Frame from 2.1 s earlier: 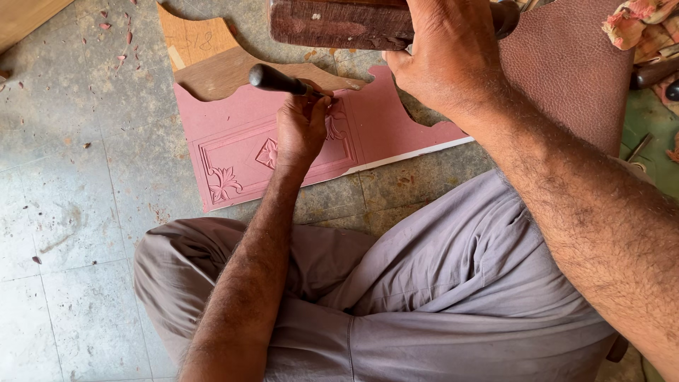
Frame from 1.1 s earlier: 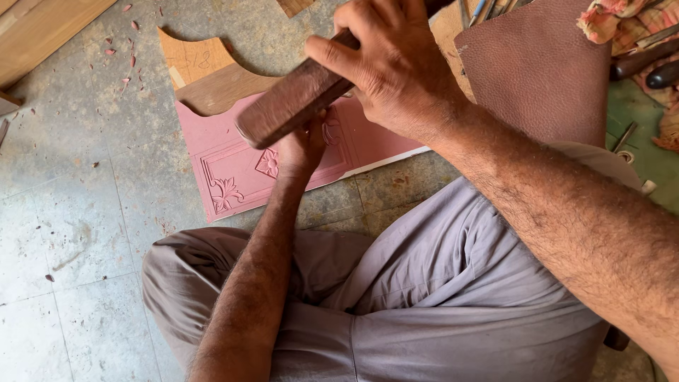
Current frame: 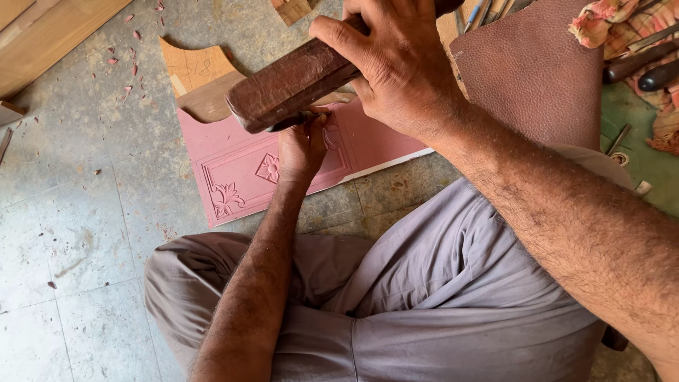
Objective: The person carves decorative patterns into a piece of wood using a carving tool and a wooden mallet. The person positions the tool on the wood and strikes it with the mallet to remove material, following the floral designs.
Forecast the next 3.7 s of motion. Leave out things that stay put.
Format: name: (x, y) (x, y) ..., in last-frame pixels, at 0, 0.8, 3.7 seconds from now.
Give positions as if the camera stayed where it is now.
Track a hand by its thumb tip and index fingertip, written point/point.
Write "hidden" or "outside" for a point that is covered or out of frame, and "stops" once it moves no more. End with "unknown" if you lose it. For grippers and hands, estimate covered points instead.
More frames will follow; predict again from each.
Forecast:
dark wooden mallet: (321, 66) (329, 74) (364, 29)
black-handled carving chisel: (297, 119) hidden (275, 106)
left hand: (322, 118)/(324, 113) (325, 116)/(324, 113) (310, 113)/(304, 113)
right hand: (354, 62)/(325, 37) (351, 64)/(325, 52) (370, 59)/(392, 22)

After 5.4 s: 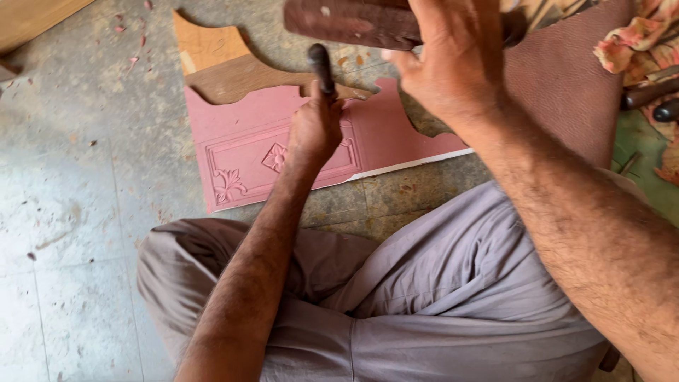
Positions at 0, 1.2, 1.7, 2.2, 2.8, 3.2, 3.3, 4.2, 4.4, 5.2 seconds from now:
dark wooden mallet: (384, 23) (419, 54) stops
black-handled carving chisel: (326, 81) (380, 106) (386, 105) (382, 107) (382, 105) (378, 104) (379, 101) (381, 101) (380, 78) (316, 74)
left hand: (338, 104)/(326, 89) (368, 104)/(348, 74) (358, 118)/(372, 124) (365, 110)/(382, 113) (366, 110)/(383, 110) (368, 110)/(386, 107) (370, 109)/(386, 106) (373, 109)/(385, 108) (355, 122)/(333, 105) (321, 91)/(322, 84)
right hand: (389, 56)/outside (374, 115)/(376, 115) (387, 117)/(386, 104) (378, 117)/(370, 105) (375, 117)/(370, 100) (371, 111)/(359, 101) (371, 110)/(359, 101) (377, 109)/(364, 98) (382, 88)/(375, 75) (308, 65)/(311, 53)

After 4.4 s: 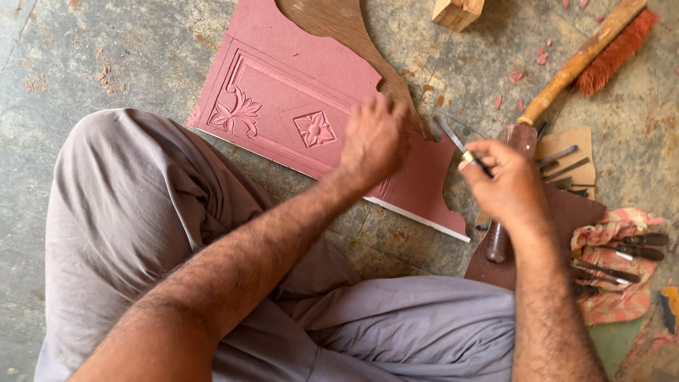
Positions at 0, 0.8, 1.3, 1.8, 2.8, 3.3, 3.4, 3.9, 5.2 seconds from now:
black-handled carving chisel: (468, 157) (435, 96) (404, 67) (400, 69) (404, 69) (411, 62) (412, 66) (409, 56) (544, 138)
left hand: (402, 150)/(399, 115) (410, 101)/(415, 95) (398, 90)/(400, 63) (397, 92)/(396, 65) (398, 100)/(406, 60) (401, 96)/(410, 69) (401, 92)/(408, 67) (403, 83)/(408, 59) (387, 114)/(388, 45)
right hand: (462, 166)/(465, 148) (457, 99)/(469, 94) (425, 31)/(425, 42) (417, 36)/(422, 45) (414, 36)/(426, 36) (428, 35)/(440, 17) (427, 29)/(436, 23) (420, 23)/(428, 28) (551, 170)/(566, 163)

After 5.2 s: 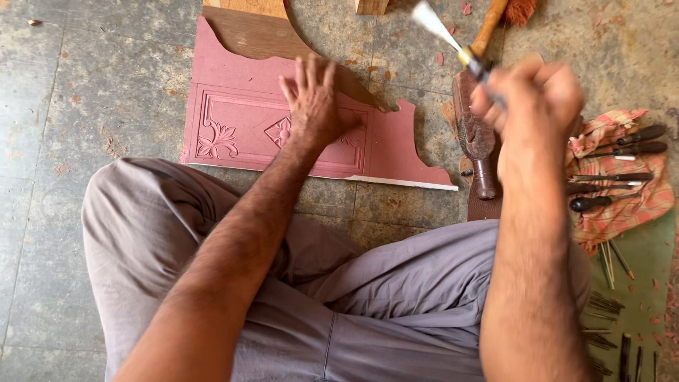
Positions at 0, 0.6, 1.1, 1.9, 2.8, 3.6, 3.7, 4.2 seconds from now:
black-handled carving chisel: (469, 58) (389, 144) (378, 147) (383, 146) (392, 138) (376, 139) (375, 140) (369, 142)
left hand: (353, 110)/(326, 57) (348, 121)/(338, 116) (369, 135)/(372, 145) (372, 137)/(374, 145) (373, 141)/(373, 140) (366, 125)/(363, 136) (369, 128)/(365, 139) (360, 123)/(363, 131)
right hand: (487, 80)/(498, 69) (382, 135)/(381, 139) (374, 138)/(369, 129) (380, 148)/(375, 126) (390, 144)/(386, 118) (375, 138)/(368, 129) (375, 139)/(367, 127) (364, 133)/(359, 120)

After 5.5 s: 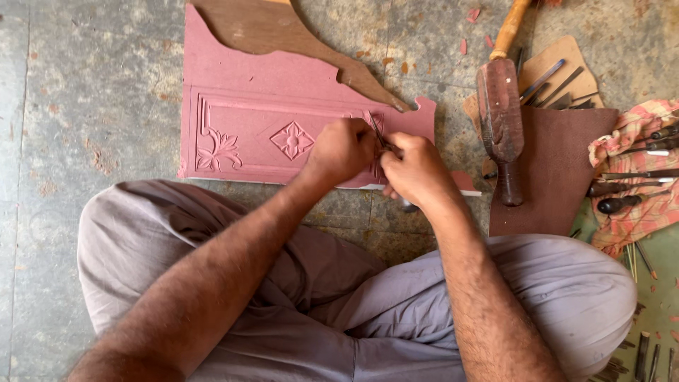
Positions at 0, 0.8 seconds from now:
black-handled carving chisel: (387, 152) (423, 164)
right hand: (390, 157)/(388, 135) (426, 167)/(416, 150)

